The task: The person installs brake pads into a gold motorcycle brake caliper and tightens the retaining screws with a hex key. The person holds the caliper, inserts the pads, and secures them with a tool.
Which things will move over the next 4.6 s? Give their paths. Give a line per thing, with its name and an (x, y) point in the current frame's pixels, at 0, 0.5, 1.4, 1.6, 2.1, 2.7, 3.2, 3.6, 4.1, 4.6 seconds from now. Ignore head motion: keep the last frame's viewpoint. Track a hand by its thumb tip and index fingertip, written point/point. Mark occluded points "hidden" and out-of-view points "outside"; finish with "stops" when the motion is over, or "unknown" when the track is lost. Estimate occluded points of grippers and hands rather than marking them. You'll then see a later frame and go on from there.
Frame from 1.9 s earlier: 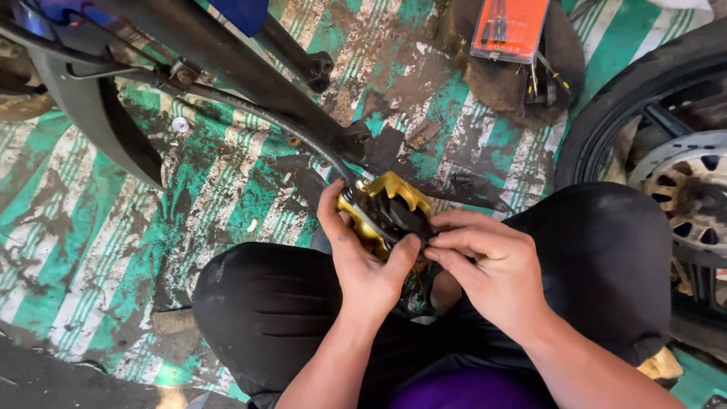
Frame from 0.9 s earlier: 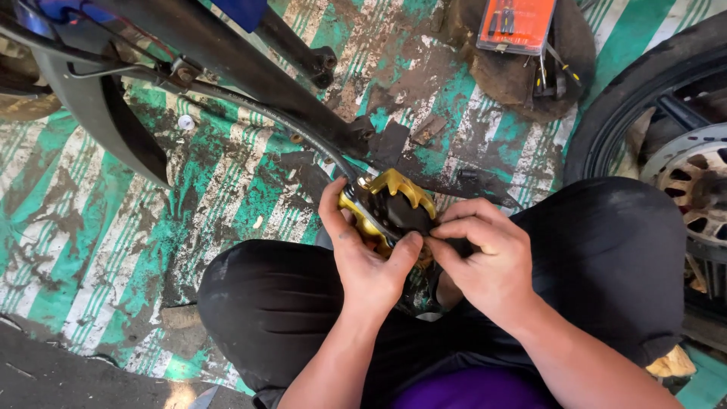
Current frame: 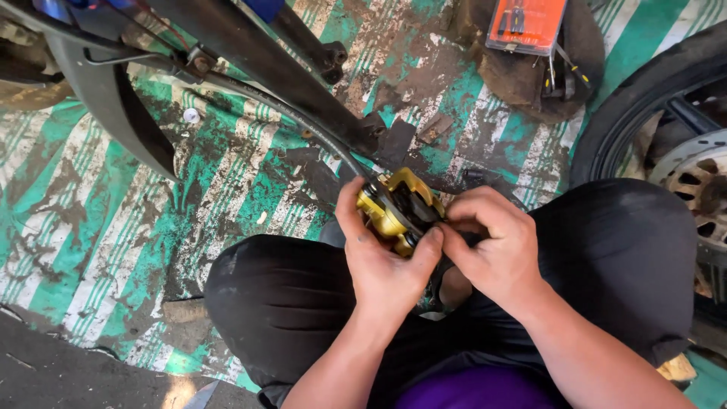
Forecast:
black brake pad: (419, 206) (420, 205) (417, 224) (420, 221) (426, 219) (431, 211) (420, 221) (425, 211) (417, 210) (417, 216)
left hand: (441, 237)/(359, 183) (446, 234)/(363, 177) (417, 249)/(351, 187) (416, 253)/(354, 174) (424, 245)/(356, 162) (426, 240)/(361, 163) (408, 240)/(352, 165) (427, 234)/(352, 168) (421, 232)/(344, 166) (415, 236)/(341, 167)
right hand: (439, 223)/(449, 221) (444, 219)/(449, 225) (458, 245)/(459, 193) (466, 276)/(436, 180) (467, 244)/(403, 185) (478, 233)/(412, 174) (455, 238)/(402, 182) (456, 233)/(408, 177) (446, 236)/(407, 181) (450, 238)/(407, 188)

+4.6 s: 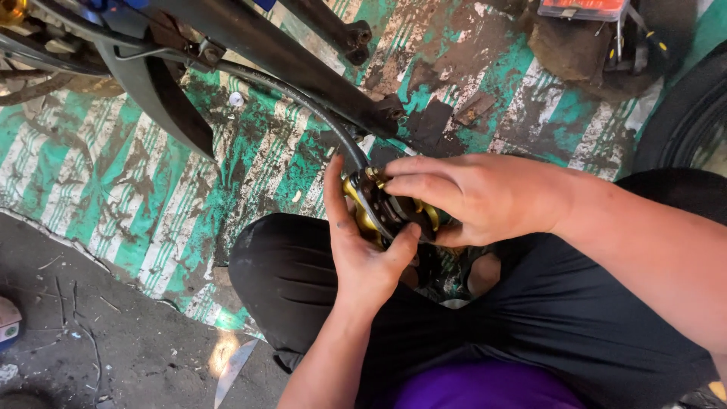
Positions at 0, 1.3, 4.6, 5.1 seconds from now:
gold brake caliper: (390, 207) (383, 209) hidden (392, 238)
black brake pad: (410, 214) (397, 219) hidden (404, 253)
left hand: (409, 234)/(337, 161) (394, 240)/(335, 168) unknown
right hand: (447, 237)/(398, 185) (452, 252)/(386, 177) (586, 42)/(598, 40) (584, 22)/(587, 16)

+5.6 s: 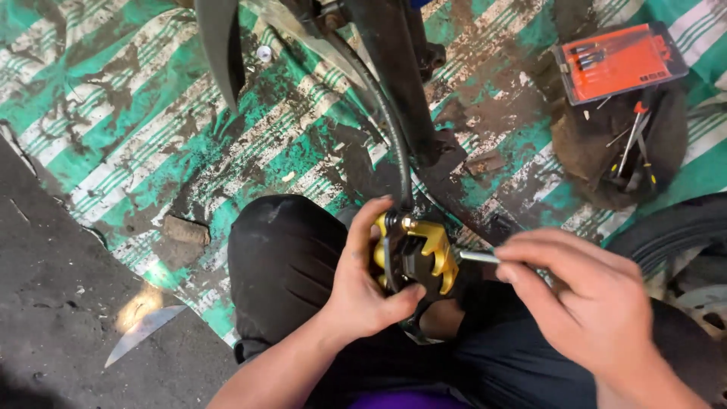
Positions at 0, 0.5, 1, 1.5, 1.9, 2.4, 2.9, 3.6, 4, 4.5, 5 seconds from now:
black brake pad: (420, 268) (420, 269) (426, 256) (423, 254) (422, 259) (421, 269) (421, 270) (421, 263) stops
silver retaining pin: (479, 257) (462, 253) (463, 243) (464, 242) (487, 272) hidden hidden (480, 233) stops
left hand: (413, 291)/(389, 202) (420, 296)/(395, 214) (423, 285)/(400, 213) (420, 281)/(399, 213) (420, 287)/(397, 208) (412, 293)/(386, 198) (411, 296)/(386, 200) (412, 283)/(390, 192) (414, 286)/(391, 192) (416, 285)/(392, 193) (429, 292)/(392, 193)
right hand: (510, 271)/(506, 255) (484, 264)/(481, 250) (478, 253)/(484, 236) (485, 250)/(481, 239) (504, 271)/(501, 265) (435, 319)/(461, 249) (436, 317)/(461, 252) (443, 306)/(418, 232) (444, 308)/(415, 238) (443, 302)/(417, 234) (447, 296)/(419, 235)

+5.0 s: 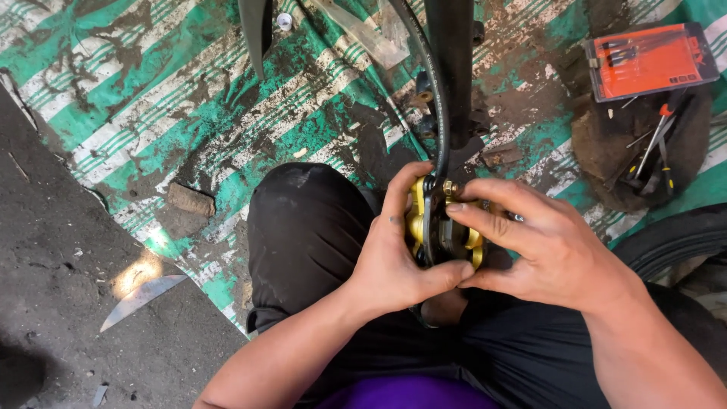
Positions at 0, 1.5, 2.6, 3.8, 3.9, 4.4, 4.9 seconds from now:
gold brake caliper: (444, 225) (422, 240) (431, 240) (436, 219) stops
black brake pad: (453, 236) (410, 253) (423, 254) (444, 227) (444, 228) (443, 228) (451, 222)
silver retaining pin: (515, 216) (514, 248) (504, 257) (482, 223) (484, 224) (479, 221) (473, 212)
left hand: (459, 269)/(429, 165) (407, 276)/(403, 171) (426, 273)/(408, 178) (449, 257)/(424, 178) (448, 256)/(423, 177) (448, 254)/(424, 178) (444, 247)/(429, 177)
right hand: (471, 277)/(453, 210) (515, 270)/(529, 254) (508, 267)/(529, 250) (478, 235)/(484, 218) (479, 237)/(484, 211) (489, 229)/(489, 213) (479, 222)/(474, 210)

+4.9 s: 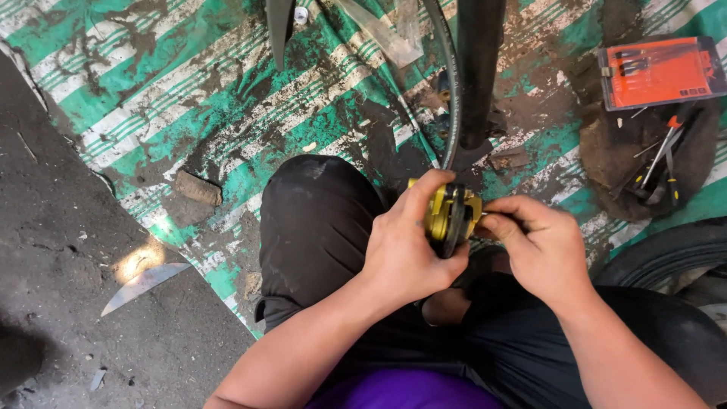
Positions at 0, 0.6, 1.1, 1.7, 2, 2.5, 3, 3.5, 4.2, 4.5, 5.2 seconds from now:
gold brake caliper: (452, 216) (453, 216) (451, 218) (450, 216) (446, 214) (446, 213) (451, 218) (450, 216) (451, 217) (452, 218) (439, 208)
black brake pad: (466, 222) (464, 225) (461, 228) (459, 225) (454, 221) (454, 220) (458, 227) (459, 226) (458, 228) (459, 230) (436, 219)
silver retaining pin: (485, 214) (496, 218) (493, 213) (492, 212) (489, 209) (481, 207) (483, 210) (485, 210) (483, 211) (478, 211) (465, 202)
left hand: (457, 246)/(447, 175) (461, 254)/(441, 169) (455, 256)/(440, 169) (446, 249)/(436, 170) (437, 244)/(430, 165) (438, 241)/(430, 163) (443, 243)/(429, 167) (443, 244)/(431, 169) (442, 248)/(443, 173) (445, 251)/(444, 173) (436, 248)/(414, 159)
right hand: (491, 224)/(486, 212) (483, 271)/(492, 188) (457, 262)/(493, 191) (450, 254)/(489, 192) (442, 253)/(488, 189) (443, 250)/(488, 190) (495, 232)/(499, 210) (492, 213)/(495, 211) (501, 223)/(497, 200) (488, 218)/(478, 195) (536, 194)/(517, 181)

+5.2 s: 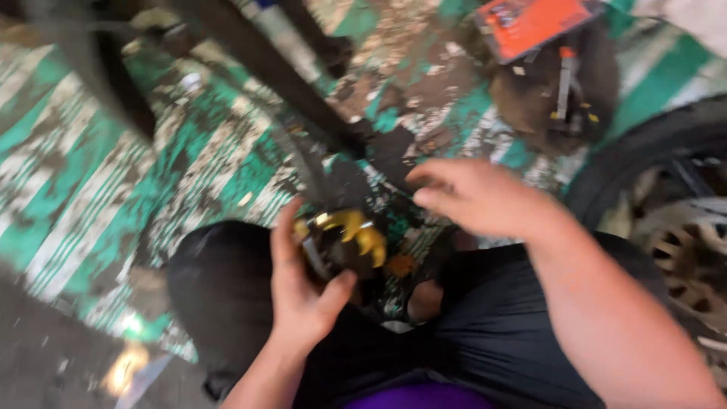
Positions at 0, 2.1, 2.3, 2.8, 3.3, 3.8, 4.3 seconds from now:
gold brake caliper: (343, 241) (376, 234) (366, 232) (363, 256) (364, 264) (365, 259) (357, 266)
black brake pad: (344, 252) (376, 255) (363, 249) (360, 271) (363, 276) (362, 274) (355, 279)
silver retaining pin: (366, 225) (380, 229) (365, 215) (363, 227) (367, 231) (368, 231) (365, 239)
left hand: (355, 279)/(302, 205) (389, 256)/(329, 191) (341, 267)/(323, 180) (331, 289)/(316, 201) (348, 302)/(314, 210) (366, 305)/(312, 212) (361, 308)/(309, 214)

